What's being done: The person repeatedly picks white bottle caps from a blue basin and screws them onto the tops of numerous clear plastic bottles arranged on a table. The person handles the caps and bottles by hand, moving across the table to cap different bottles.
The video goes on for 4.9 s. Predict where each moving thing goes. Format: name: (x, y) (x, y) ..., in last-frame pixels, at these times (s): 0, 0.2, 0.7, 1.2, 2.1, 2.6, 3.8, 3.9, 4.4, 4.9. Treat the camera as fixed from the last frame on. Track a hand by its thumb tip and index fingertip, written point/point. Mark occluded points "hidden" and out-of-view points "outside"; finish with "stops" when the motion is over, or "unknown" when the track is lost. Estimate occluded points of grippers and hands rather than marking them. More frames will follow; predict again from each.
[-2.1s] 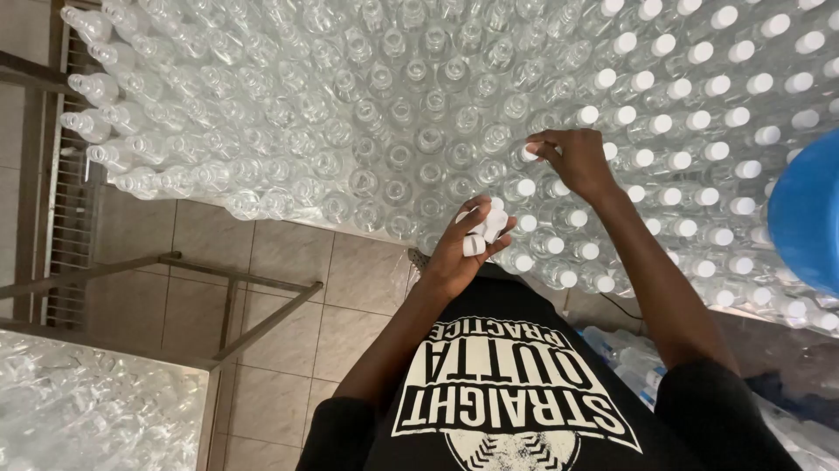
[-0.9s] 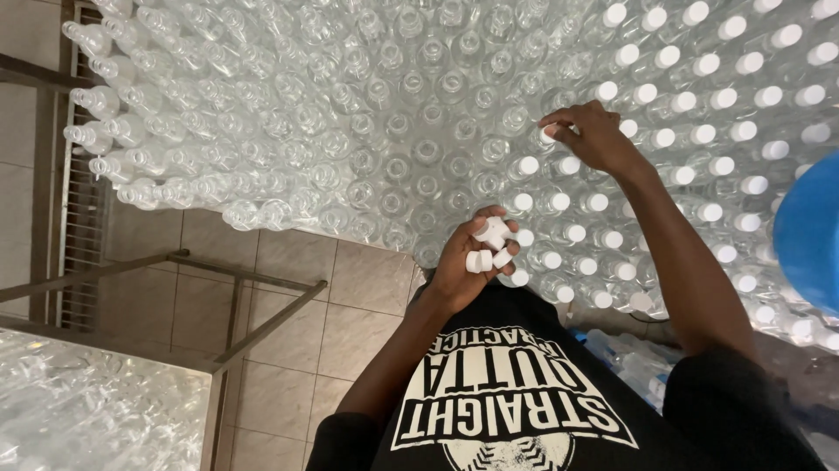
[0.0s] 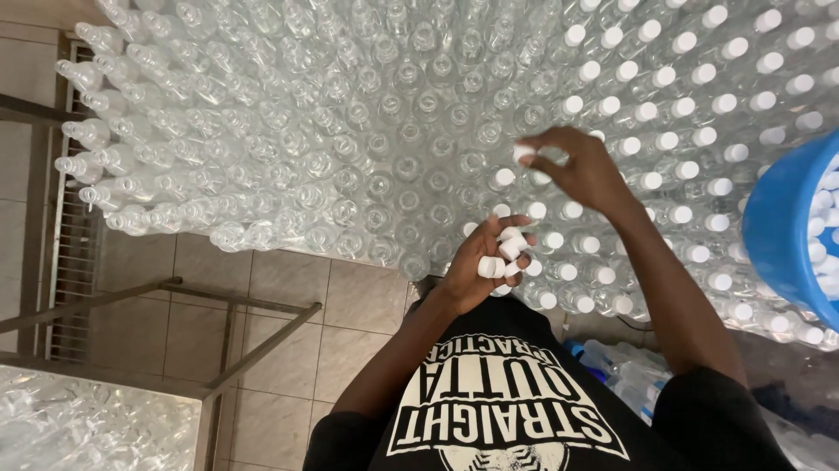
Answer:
handful of white bottle caps: (503, 255) (490, 255) (484, 244) (497, 242) (476, 245) (504, 214) (487, 214) (490, 211) (506, 189) (481, 211)
white bottle cap: (524, 153) (538, 109) stops
white bottle cap: hidden hidden hidden (500, 208) (547, 78) hidden (553, 71) stops
white bottle cap: hidden hidden hidden hidden hidden (507, 187) (537, 38) stops
white bottle cap: hidden hidden hidden hidden hidden hidden (492, 189) (495, 184) (519, 152) outside
left hand: (494, 216)/(529, 220) (493, 239)/(510, 217) (485, 220)/(504, 204) (504, 216)/(512, 188) (472, 219)/(494, 207) (494, 171)/(538, 182) (484, 182)/(486, 195) (486, 176)/(493, 191) (505, 150)/(516, 156) (487, 198)/(486, 184)
right hand: (520, 165)/(520, 146) (532, 112)/(532, 101) (530, 110)/(528, 103) (507, 205)/(498, 193) (552, 72)/(545, 71) (539, 94)/(540, 83) (533, 32)/(534, 31) (533, 32)/(534, 33) (516, 166)/(509, 150) outside

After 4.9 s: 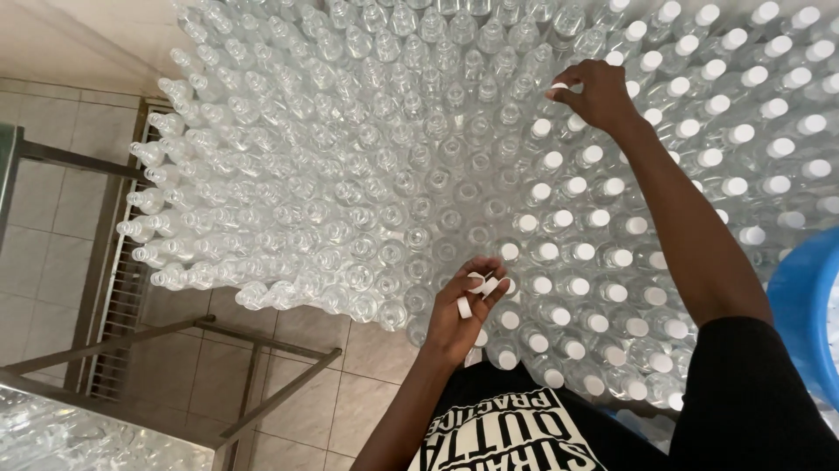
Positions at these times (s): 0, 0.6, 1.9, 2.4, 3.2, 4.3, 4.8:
handful of white bottle caps: (477, 293) (489, 280) (486, 271) (473, 283) (479, 238) hidden hidden
white bottle cap: hidden hidden hidden hidden (484, 220) (595, 29) (601, 29)
white bottle cap: hidden hidden hidden hidden (477, 245) (460, 261) (464, 190)
left hand: (483, 281)/(483, 267) (492, 270)/(498, 249) (489, 258)/(495, 239) (473, 265)/(482, 254) (472, 214)/(479, 195) (455, 255)/(452, 245) (453, 192)/(446, 170)
right hand: (545, 92)/(555, 89) (547, 97)/(549, 90) (568, 57)/(572, 37) (567, 48)/(576, 51) (502, 214)/(480, 186) (595, 24)/(594, 23) (495, 136)/(477, 108)

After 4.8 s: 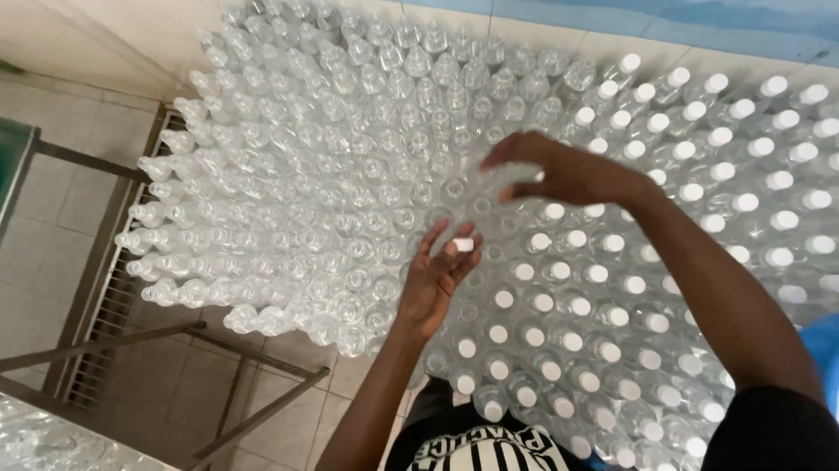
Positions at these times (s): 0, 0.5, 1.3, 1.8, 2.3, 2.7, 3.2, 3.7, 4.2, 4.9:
white bottle cap: (463, 245) (483, 196) (586, 64) (590, 72) hidden hidden hidden hidden hidden hidden
left hand: (451, 247)/(446, 223) (429, 234)/(395, 195) (431, 302)/(423, 267) (429, 336)/(432, 319) (475, 369)/(483, 352) outside (797, 387)/outside (830, 441)/outside outside outside
right hand: (497, 199)/(482, 168) (482, 210)/(475, 189) (579, 59)/(581, 59) (588, 61)/(589, 64) (557, 371)/(587, 297) outside outside outside outside outside

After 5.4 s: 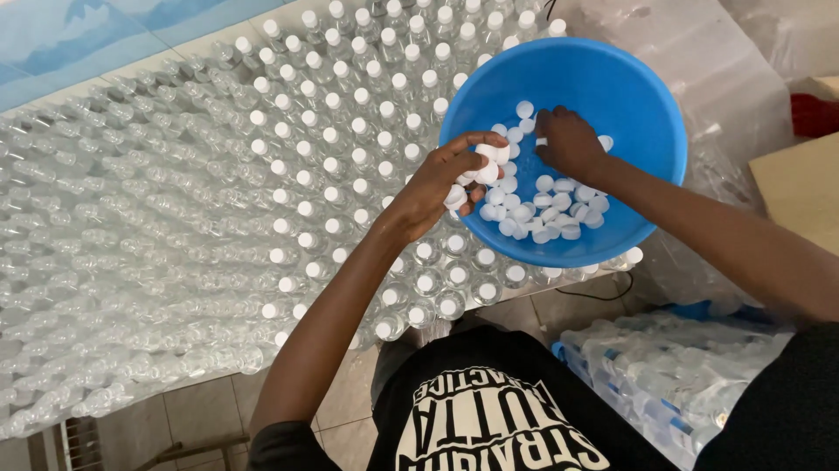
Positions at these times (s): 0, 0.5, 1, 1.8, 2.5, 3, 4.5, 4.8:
handful of white bottle caps: (477, 173) (468, 165) (476, 171) (469, 211) (428, 300) (272, 395) (221, 424) (235, 423)
white bottle cap: hidden hidden hidden hidden hidden (295, 340) (242, 334) (248, 340)
left hand: (482, 160)/(503, 142) (473, 154)/(494, 135) (485, 158)/(501, 140) (474, 196)/(486, 178) (428, 288)/(444, 259) (257, 379)/(279, 352) (206, 416)/(221, 389) (221, 412)/(236, 381)
right hand: (541, 149)/(542, 132) (540, 136)/(529, 128) (568, 111)/(576, 89) (612, 154)/(597, 141) (447, 281)/(438, 248) (258, 363)/(270, 338) (218, 352)/(227, 335) (201, 412)/(200, 393)

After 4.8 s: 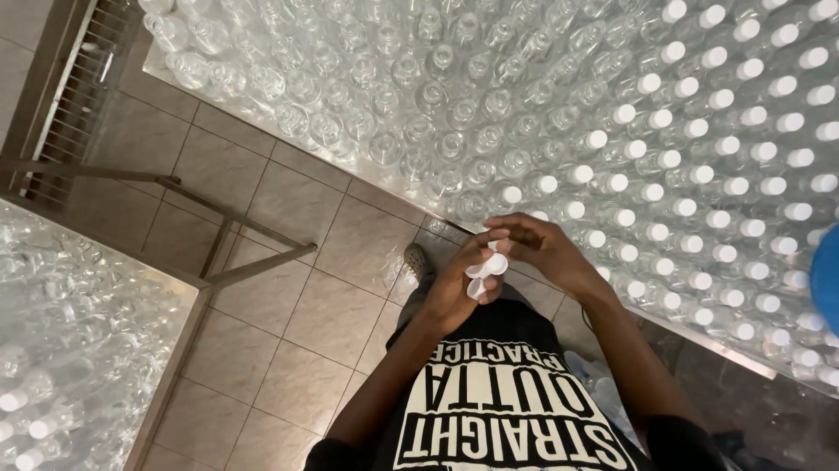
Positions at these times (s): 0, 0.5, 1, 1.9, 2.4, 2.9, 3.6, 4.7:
handful of white bottle caps: (485, 270) (457, 270) (447, 264) (465, 261) (451, 251) (463, 233) (506, 231) (459, 238)
white bottle cap: (496, 245) (484, 213) (476, 203) stops
white bottle cap: hidden hidden (455, 250) (483, 248) (556, 149) stops
white bottle cap: hidden hidden hidden hidden hidden hidden (531, 201) (570, 115)
left hand: (488, 251)/(505, 231) (457, 253)/(462, 230) (444, 244)/(457, 236) (477, 242)/(477, 236) (442, 214)/(464, 226) (461, 217)/(479, 203) (528, 200)/(525, 205) (462, 225)/(474, 193)
right hand: (498, 243)/(486, 219) (471, 209)/(474, 207) (470, 203)/(471, 198) (475, 267)/(481, 246) (559, 148)/(550, 132) (558, 147)/(555, 142) (530, 213)/(526, 190) (571, 116)/(568, 107)

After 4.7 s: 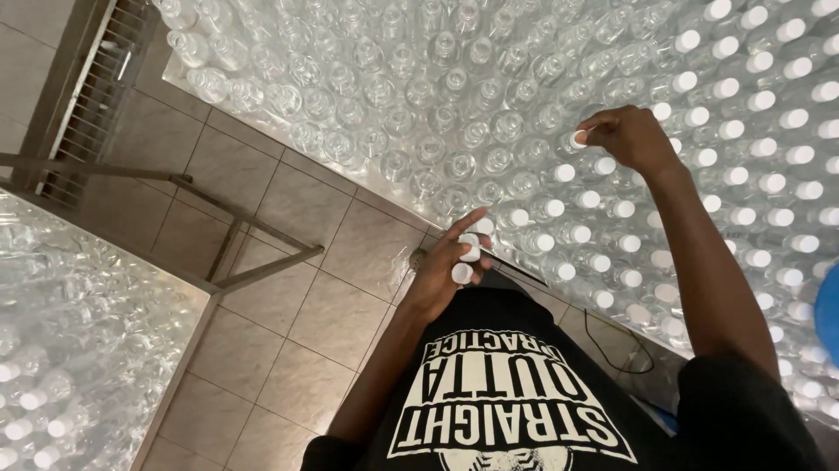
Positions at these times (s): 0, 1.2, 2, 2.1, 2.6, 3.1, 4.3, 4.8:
handful of white bottle caps: (465, 258) (459, 249) (467, 247) (474, 243) hidden hidden hidden hidden
white bottle cap: hidden hidden hidden hidden (535, 210) (633, 87) (648, 84) hidden
white bottle cap: hidden hidden hidden hidden hidden (467, 246) (503, 219) (612, 66)
left hand: (469, 246)/(482, 214) (461, 221)/(465, 225) (475, 209)/(475, 211) (484, 207)/(487, 203) (519, 211)/(510, 188) (470, 251)/(468, 207) (498, 211)/(491, 175) (465, 226)/(467, 196)
right hand: (580, 139)/(578, 129) (602, 127)/(610, 104) (602, 111)/(597, 108) (602, 109)/(596, 106) (526, 229)/(535, 213) (624, 94)/(633, 77) (502, 240)/(502, 205) (603, 74)/(607, 55)

